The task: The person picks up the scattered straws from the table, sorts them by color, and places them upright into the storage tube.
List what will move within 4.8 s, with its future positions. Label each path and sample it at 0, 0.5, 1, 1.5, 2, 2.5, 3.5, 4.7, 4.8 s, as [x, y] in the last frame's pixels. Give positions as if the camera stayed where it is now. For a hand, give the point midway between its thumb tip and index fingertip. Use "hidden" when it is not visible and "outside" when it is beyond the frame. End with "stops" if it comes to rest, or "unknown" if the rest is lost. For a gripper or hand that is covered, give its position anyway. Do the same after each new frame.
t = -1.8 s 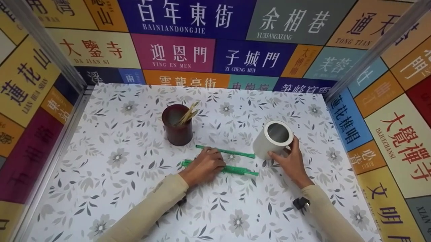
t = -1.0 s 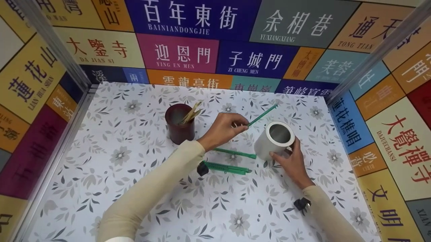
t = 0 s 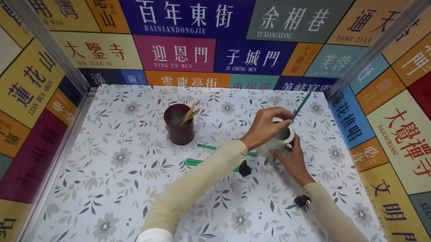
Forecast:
green wrapped straw: [296, 114] [288, 139] stops
green wrapped straw: [224, 150] [224, 150] [224, 150] [224, 150] [228, 149] [227, 149] [231, 147] [274, 113] [275, 111]
left hand: [297, 116] [287, 133] [249, 134] [233, 144] [231, 146] [230, 148] [230, 146] [274, 115] [277, 113]

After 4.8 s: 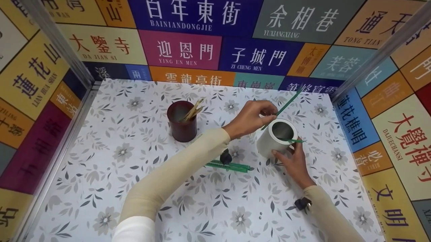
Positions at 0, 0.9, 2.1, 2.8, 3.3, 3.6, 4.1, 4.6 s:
green wrapped straw: [279, 112] [300, 119] [281, 117] stops
left hand: [281, 113] [297, 124] [255, 133] [227, 147] [223, 155] [224, 158] [223, 163] [222, 163]

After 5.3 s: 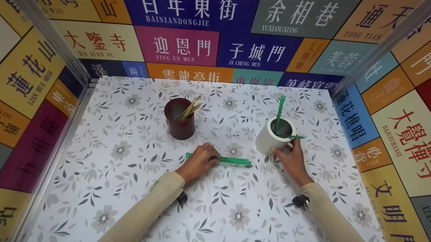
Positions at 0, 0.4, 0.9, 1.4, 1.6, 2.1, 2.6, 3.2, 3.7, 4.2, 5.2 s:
green wrapped straw: [221, 160] [223, 154] [230, 146] [239, 139] [244, 134] [256, 125] [279, 113] [291, 104] [293, 108] [291, 113] [290, 135]
left hand: [224, 158] [227, 151] [234, 144] [241, 136] [244, 132] [254, 125] [272, 115] [290, 107] [293, 111] [289, 118] [280, 118]

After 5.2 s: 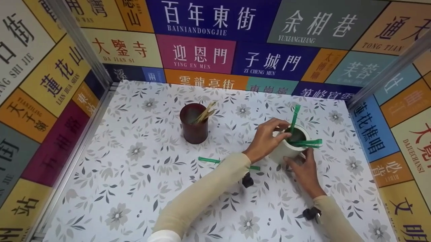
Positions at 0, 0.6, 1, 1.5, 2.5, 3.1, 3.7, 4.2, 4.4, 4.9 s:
green wrapped straw: [215, 161] [215, 161] [215, 161] [215, 161] [239, 160] [237, 161] [237, 160] [239, 160] [242, 160] [245, 159]
left hand: [294, 127] [269, 140] [255, 147] [244, 151] [234, 160] [233, 161] [229, 158] stops

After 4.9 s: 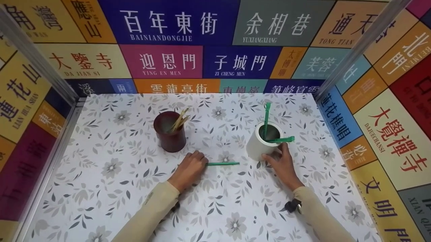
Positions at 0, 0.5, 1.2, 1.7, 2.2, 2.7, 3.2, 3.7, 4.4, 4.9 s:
green wrapped straw: [209, 164] [216, 159] [230, 150] [242, 140] [260, 124] [273, 117] [278, 115] [274, 117] [272, 120] [278, 142]
left hand: [208, 160] [216, 157] [228, 152] [240, 142] [257, 129] [271, 122] [276, 121] [275, 121] [272, 126] [270, 128]

